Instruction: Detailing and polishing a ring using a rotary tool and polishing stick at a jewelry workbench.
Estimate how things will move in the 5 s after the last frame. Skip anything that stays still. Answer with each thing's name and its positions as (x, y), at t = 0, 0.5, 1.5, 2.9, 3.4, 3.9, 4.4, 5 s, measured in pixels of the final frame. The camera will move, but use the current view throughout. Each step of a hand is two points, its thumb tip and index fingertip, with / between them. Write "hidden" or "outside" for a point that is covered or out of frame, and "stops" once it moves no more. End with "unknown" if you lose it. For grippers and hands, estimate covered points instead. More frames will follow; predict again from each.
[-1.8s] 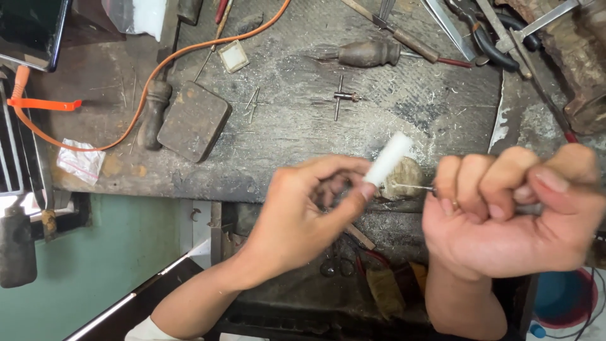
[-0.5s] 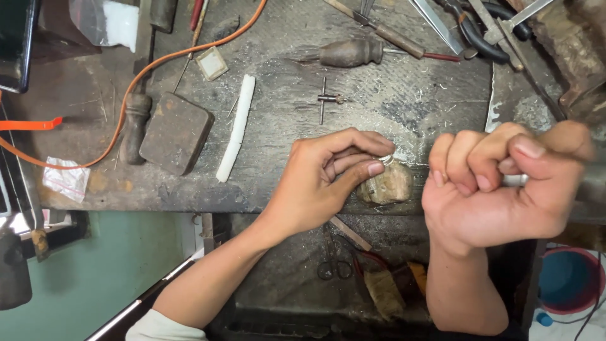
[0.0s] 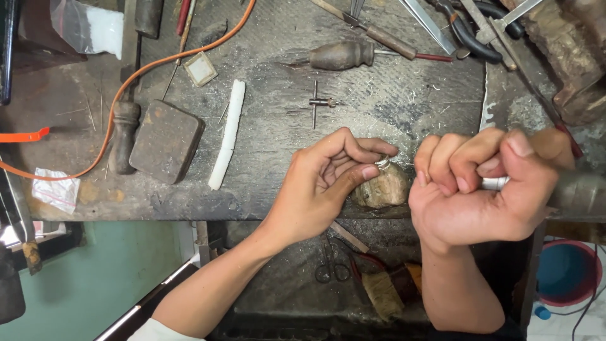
gray rotary tool handpiece: (496, 183) (490, 184) (486, 188) (482, 179) (481, 177) (478, 176) (478, 176) (525, 180)
left hand: (375, 171)/(362, 173) (377, 167)/(362, 172) (374, 169)/(354, 170) (374, 168)/(355, 168) (375, 165)/(354, 167) (375, 166)/(352, 166) (375, 166)/(356, 168) (377, 167)/(373, 167)
right hand: (515, 147)/(499, 162) (496, 148)/(500, 166) (498, 155)/(494, 168) (483, 147)/(489, 159) (483, 145)/(483, 161) (478, 142)/(481, 167) (479, 141)/(480, 170) (578, 137)/(518, 170)

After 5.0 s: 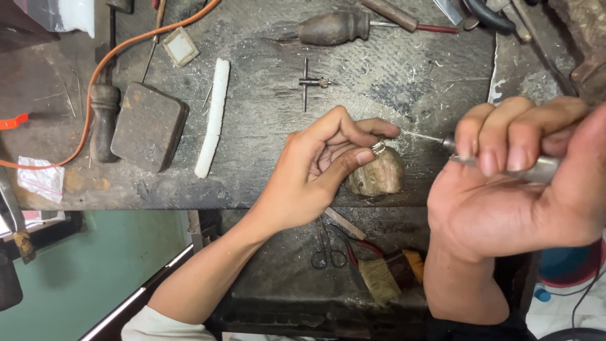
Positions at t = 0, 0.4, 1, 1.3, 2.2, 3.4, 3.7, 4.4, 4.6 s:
gray rotary tool handpiece: (532, 169) (501, 169) (492, 172) (492, 172) (479, 166) (498, 166) (484, 163) (473, 158) (475, 161)
left hand: (370, 153)/(365, 153) (368, 154)/(347, 156) (366, 152)/(343, 156) (367, 153)/(343, 154) (366, 154)/(350, 159) (365, 151)/(339, 153) (367, 152)/(340, 152) (368, 153)/(349, 157) (366, 152)/(343, 154)
right hand: (598, 119)/(525, 157) (527, 115)/(494, 170) (516, 132)/(473, 173) (516, 138)/(479, 174) (484, 128)/(465, 167) (516, 129)/(485, 170) (493, 123)/(468, 164) (470, 121)/(465, 162) (474, 120)/(495, 134)

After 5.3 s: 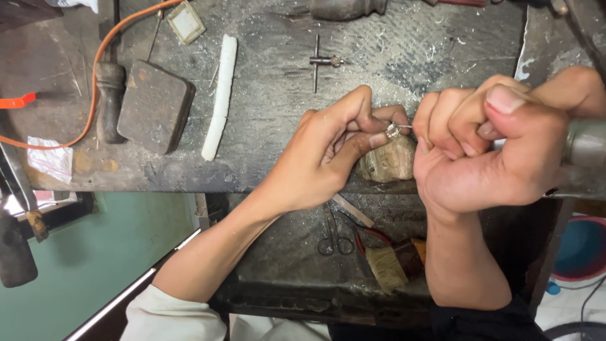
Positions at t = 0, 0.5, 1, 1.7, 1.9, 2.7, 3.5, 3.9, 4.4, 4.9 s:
silver ring: (392, 131) (392, 131) (387, 130) (379, 134) (378, 132) (395, 150) (388, 131) (391, 132) (394, 126) (397, 126)
gray rotary tool handpiece: (499, 143) (528, 156) (582, 162) (591, 155) (588, 153) (587, 143) (597, 143) (605, 144) (600, 144) (596, 143)
left hand: (381, 134)/(356, 137) (379, 136)/(359, 138) (382, 140)/(370, 127) (381, 146)/(381, 130) (380, 147)/(374, 116) (401, 169)/(386, 143) (385, 140)/(385, 132) (379, 136)/(385, 130) (375, 116)/(401, 111) (378, 113)/(405, 111)
right hand: (499, 100)/(495, 143) (543, 111)/(506, 155) (602, 117)/(554, 171) outside/(563, 160) outside/(564, 158) outside/(578, 145) outside/(587, 144) outside/(597, 146) outside/(589, 146) outside/(585, 144)

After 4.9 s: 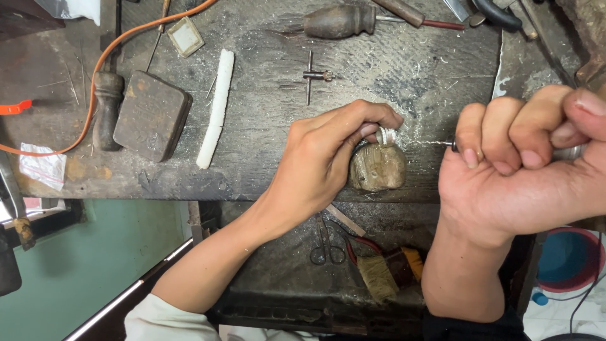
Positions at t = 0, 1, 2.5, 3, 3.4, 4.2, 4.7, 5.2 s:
white polishing stick: (218, 110) (218, 110) (225, 108) (350, 176) (270, 131) (199, 100) stops
silver ring: (386, 136) hidden (302, 145) (302, 145) (302, 145) (379, 143) (385, 143) (385, 140)
gray rotary tool handpiece: (565, 153) (597, 165) (577, 180) (493, 197) (522, 188) (535, 152) (518, 163) (508, 162)
left hand: (369, 125)/(393, 122) (320, 174)/(322, 158) (228, 121)/(214, 113) (339, 196)/(346, 176) (262, 153)/(265, 132) (386, 162)/(390, 135) (377, 150)/(382, 139) (378, 148)/(357, 148)
right hand: (579, 111)/(556, 154) outside/(595, 150) outside/(567, 176) (500, 148)/(495, 190) (534, 133)/(524, 182) (543, 103)/(534, 148) (535, 120)/(523, 151) (522, 125)/(491, 167)

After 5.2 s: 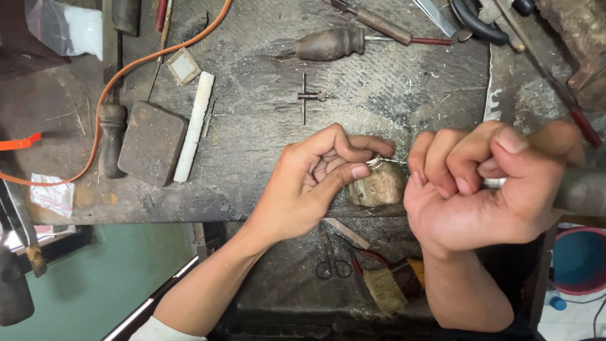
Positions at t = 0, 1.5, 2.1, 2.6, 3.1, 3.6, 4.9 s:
gray rotary tool handpiece: (495, 183) (484, 188) (478, 184) (477, 184) (475, 179) (474, 178) (514, 188)
left hand: (368, 170)/(347, 171) (365, 168)/(341, 174) (355, 164)/(340, 173) (358, 164)/(342, 178) (351, 165)/(340, 179) (355, 163)/(339, 179) (361, 166)/(346, 173)
right hand: (505, 146)/(480, 187) (490, 151)/(496, 169) (482, 143)/(489, 165) (477, 142)/(488, 163) (478, 138)/(478, 165) (473, 135)/(483, 157) (540, 157)/(501, 188)

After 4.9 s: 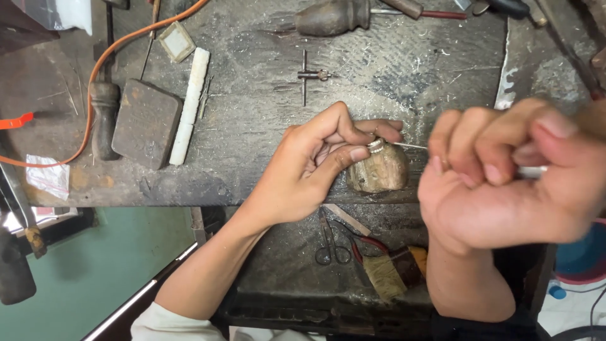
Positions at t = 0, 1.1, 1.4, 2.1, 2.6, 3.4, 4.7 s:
gray rotary tool handpiece: (530, 171) (502, 163) (502, 163) (509, 163) (522, 167) (526, 168) (521, 166)
left hand: (365, 148)/(349, 154) (371, 152)/(340, 156) (367, 151)/(344, 154) (361, 150)/(355, 150) (360, 127)/(381, 127) (358, 124)/(383, 122) (358, 125)/(380, 121)
right hand: (562, 137)/(515, 172) (523, 116)/(482, 164) (522, 120)/(488, 161) (532, 120)/(489, 163) (540, 124)/(500, 167) stops

